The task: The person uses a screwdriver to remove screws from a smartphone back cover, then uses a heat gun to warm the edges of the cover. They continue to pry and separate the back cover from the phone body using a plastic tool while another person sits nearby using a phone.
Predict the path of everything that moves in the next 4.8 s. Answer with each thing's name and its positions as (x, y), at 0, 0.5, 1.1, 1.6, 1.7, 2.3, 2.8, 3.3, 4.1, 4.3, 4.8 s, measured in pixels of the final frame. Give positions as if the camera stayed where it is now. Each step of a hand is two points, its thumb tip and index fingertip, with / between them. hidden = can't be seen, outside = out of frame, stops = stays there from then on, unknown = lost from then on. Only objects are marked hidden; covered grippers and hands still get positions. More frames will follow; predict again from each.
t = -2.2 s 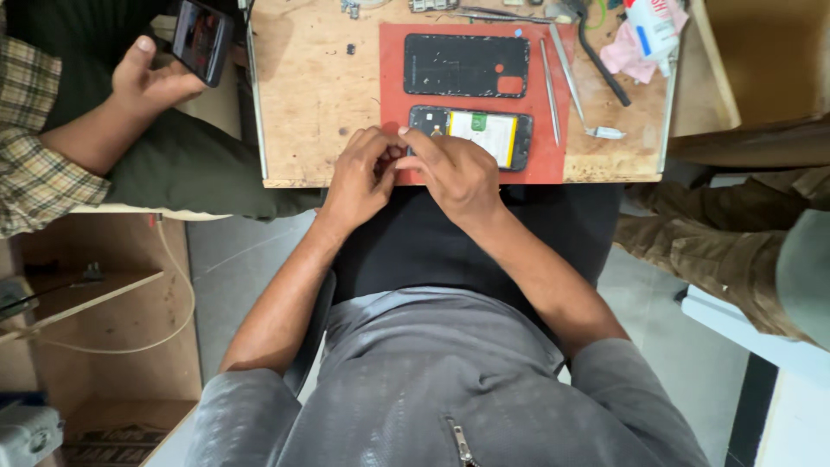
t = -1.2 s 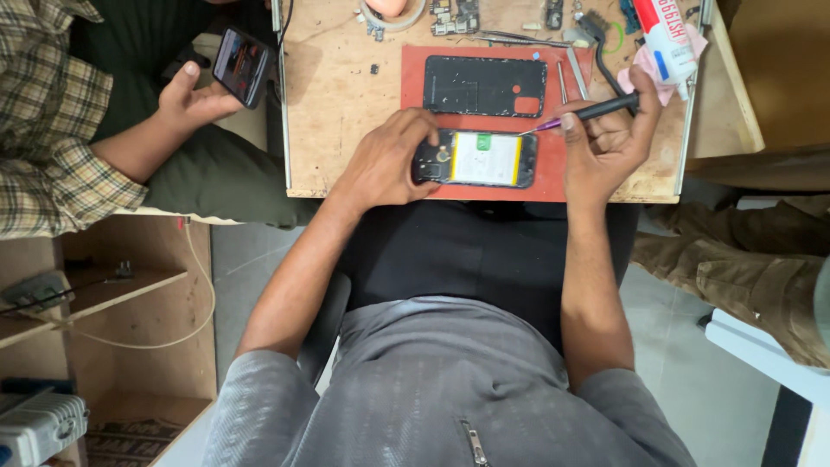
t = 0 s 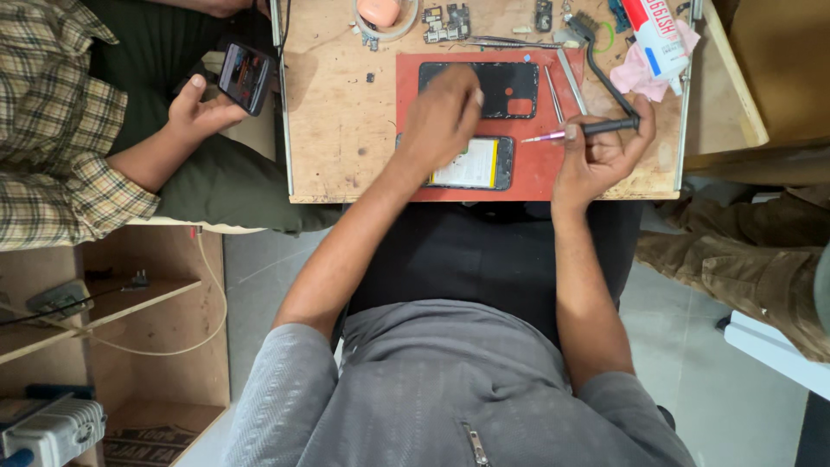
black and purple precision screwdriver: (584, 130) (563, 141) (543, 136) (525, 144) (521, 145) (512, 151) (508, 153) (514, 150) (551, 131) (546, 131) (526, 126)
left hand: (475, 96)/(471, 93) (509, 158)/(499, 153) (501, 156)/(498, 142) (488, 165)/(494, 155) (491, 164)/(496, 153) (443, 104)/(446, 93) (441, 90)/(437, 91) (477, 133)/(466, 132) (503, 152)/(494, 145) (502, 151)/(494, 143) (480, 141)/(500, 134)
right hand: (570, 120)/(640, 102) (546, 135)/(616, 115) (531, 140)/(576, 106) (519, 147)/(537, 115) (517, 146)/(531, 117) (506, 155)/(515, 127) (500, 160)/(511, 129) (508, 152)/(515, 127) (535, 129)/(592, 99) (532, 132)/(577, 99) (531, 126)/(539, 92)

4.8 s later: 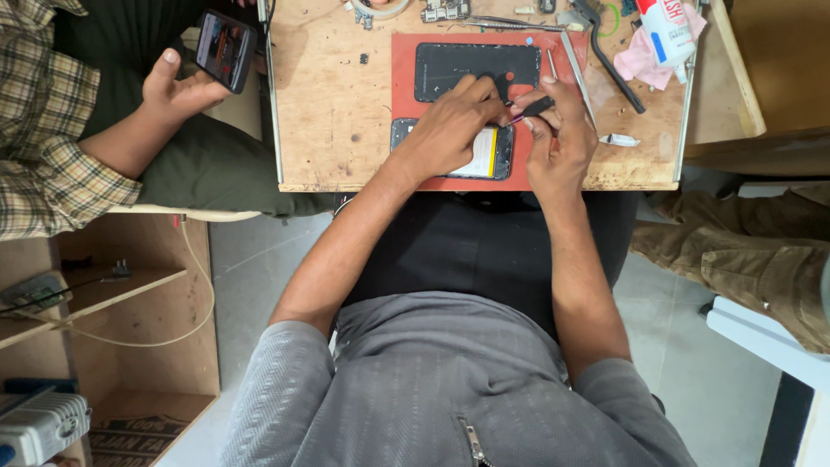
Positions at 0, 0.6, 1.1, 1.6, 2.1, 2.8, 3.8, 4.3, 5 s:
black and purple precision screwdriver: (530, 112) (517, 115) (523, 104) (518, 109) (558, 120) (533, 149) (528, 174) (509, 177) (507, 169)
left hand: (482, 126)/(502, 119) (440, 73)/(454, 61) (453, 78)/(450, 71) (478, 123)/(468, 123) (506, 142)/(495, 136) (482, 170)/(493, 161) (457, 117)/(461, 104) (455, 94)/(455, 98) (471, 121)/(464, 121)
right hand: (535, 111)/(546, 75) (518, 115)/(523, 82) (506, 111)/(535, 76) (513, 110)/(518, 77) (545, 117)/(606, 87) (530, 152)/(552, 118) (511, 172)/(533, 152) (510, 183)/(516, 161) (503, 173)/(511, 148)

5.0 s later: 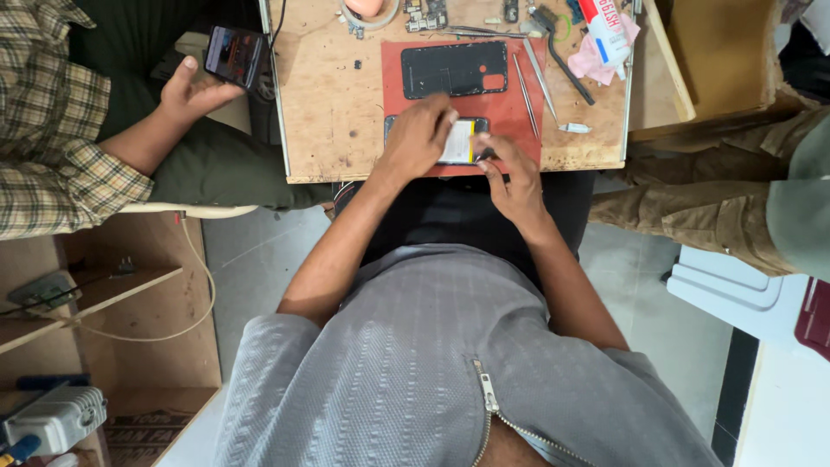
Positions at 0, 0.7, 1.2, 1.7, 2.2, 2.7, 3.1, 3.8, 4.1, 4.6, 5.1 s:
black and purple precision screwdriver: (484, 154) (482, 159) (517, 126) (505, 126) (496, 128) (492, 129) (491, 127) (495, 126) (495, 127) (519, 125) (513, 126)
left hand: (451, 113)/(444, 114) (450, 154)/(447, 148) (474, 148)/(467, 142) (474, 145)/(468, 136) (462, 146)/(475, 132) (444, 121)/(451, 110) (413, 93)/(409, 90) (429, 98)/(421, 102) (460, 144)/(451, 138) (478, 147)/(469, 140) (476, 150)/(469, 142)
right hand: (480, 158)/(487, 135) (476, 161)/(485, 141) (500, 131)/(551, 93) (496, 131)/(523, 98) (497, 131)/(505, 102) (490, 133)/(497, 107) (486, 131)/(495, 102) (486, 129)/(497, 103) (485, 131)/(501, 105) (507, 128)/(556, 93) (500, 132)/(538, 99)

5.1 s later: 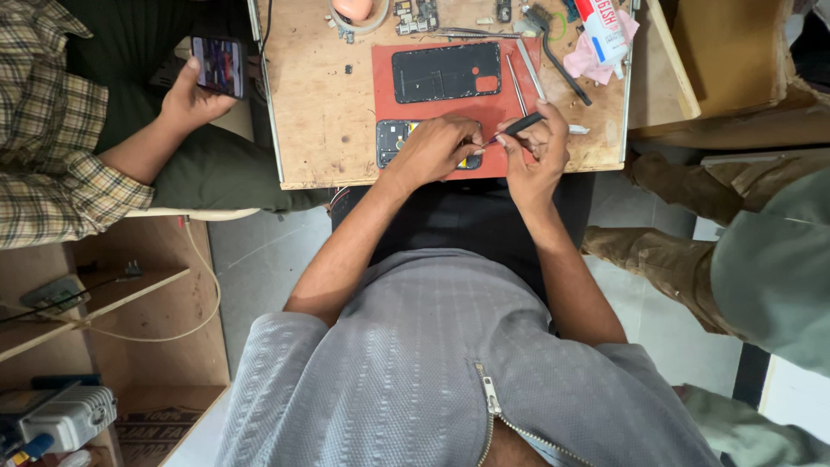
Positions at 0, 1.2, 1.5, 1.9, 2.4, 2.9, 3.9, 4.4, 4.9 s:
black and purple precision screwdriver: (515, 127) (496, 138) (490, 142) (493, 141) (508, 133) (524, 124) (505, 147) (512, 144) (520, 137)
left hand: (478, 151)/(471, 144) (419, 91)/(415, 86) (416, 89)/(414, 88) (424, 84)/(421, 91) (445, 96)/(446, 104) (460, 112)/(458, 120) (479, 125)/(476, 130) (476, 130)/(471, 131) (474, 135)/(472, 133)
right hand: (502, 133)/(539, 99) (482, 141)/(497, 115) (481, 144)/(488, 116) (483, 145)/(492, 117) (494, 153)/(482, 137) (507, 133)/(525, 101) (493, 137)/(497, 124) (492, 135)/(495, 130) (496, 129)/(498, 128)

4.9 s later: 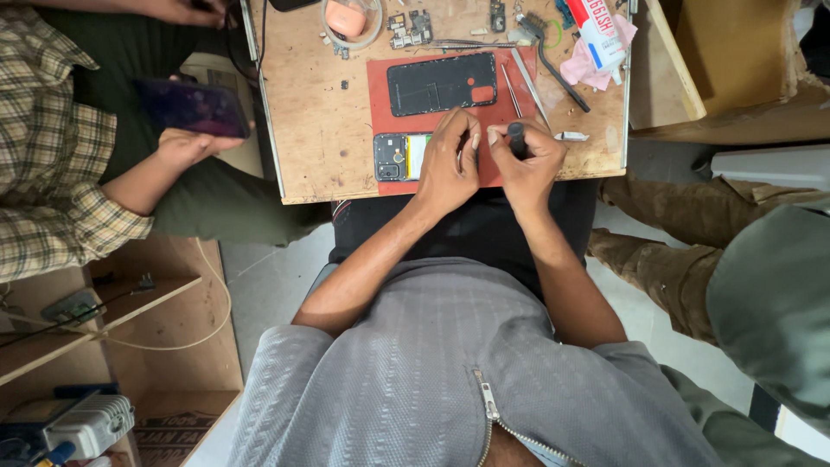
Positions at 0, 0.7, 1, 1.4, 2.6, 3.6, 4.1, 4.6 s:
black and purple precision screwdriver: (517, 140) (526, 134) (524, 141) (526, 141) (508, 142) (548, 133) (562, 140) (531, 154)
left hand: (471, 139)/(469, 137) (485, 136)/(486, 125) (485, 143)/(487, 132) (496, 141)/(490, 135) (465, 137)/(458, 135) (433, 113)/(433, 110) (420, 120)/(418, 121) (486, 180)/(473, 173)
right hand: (493, 133)/(495, 132) (502, 135)/(499, 136) (500, 136)/(500, 137) (502, 134)/(506, 139) (490, 152)/(485, 146) (534, 132)/(544, 106) (546, 137)/(603, 99) (519, 156)/(563, 116)

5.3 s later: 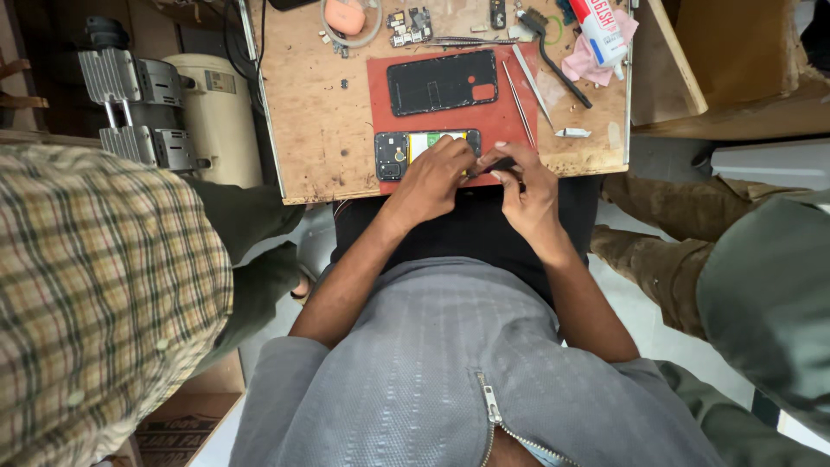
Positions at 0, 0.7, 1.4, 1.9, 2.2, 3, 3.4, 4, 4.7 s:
black and purple precision screwdriver: (493, 165) (480, 167) (483, 160) (488, 170) (499, 172) hidden hidden hidden (551, 131)
left hand: (460, 180)/(468, 170) (461, 175)/(470, 166) (446, 168)/(468, 150) (356, 45)/outside (357, 47)/outside (352, 60)/(326, 17) (375, 95)/(352, 52) (421, 193)/(407, 134) (423, 189)/(406, 149)
right hand: (501, 168)/(501, 144) (495, 173)/(488, 157) (489, 169)/(483, 145) (483, 176)/(486, 150) (497, 176)/(499, 152) (497, 174)/(488, 154) (493, 179)/(481, 168) (491, 178)/(480, 166) (537, 148)/(569, 104)

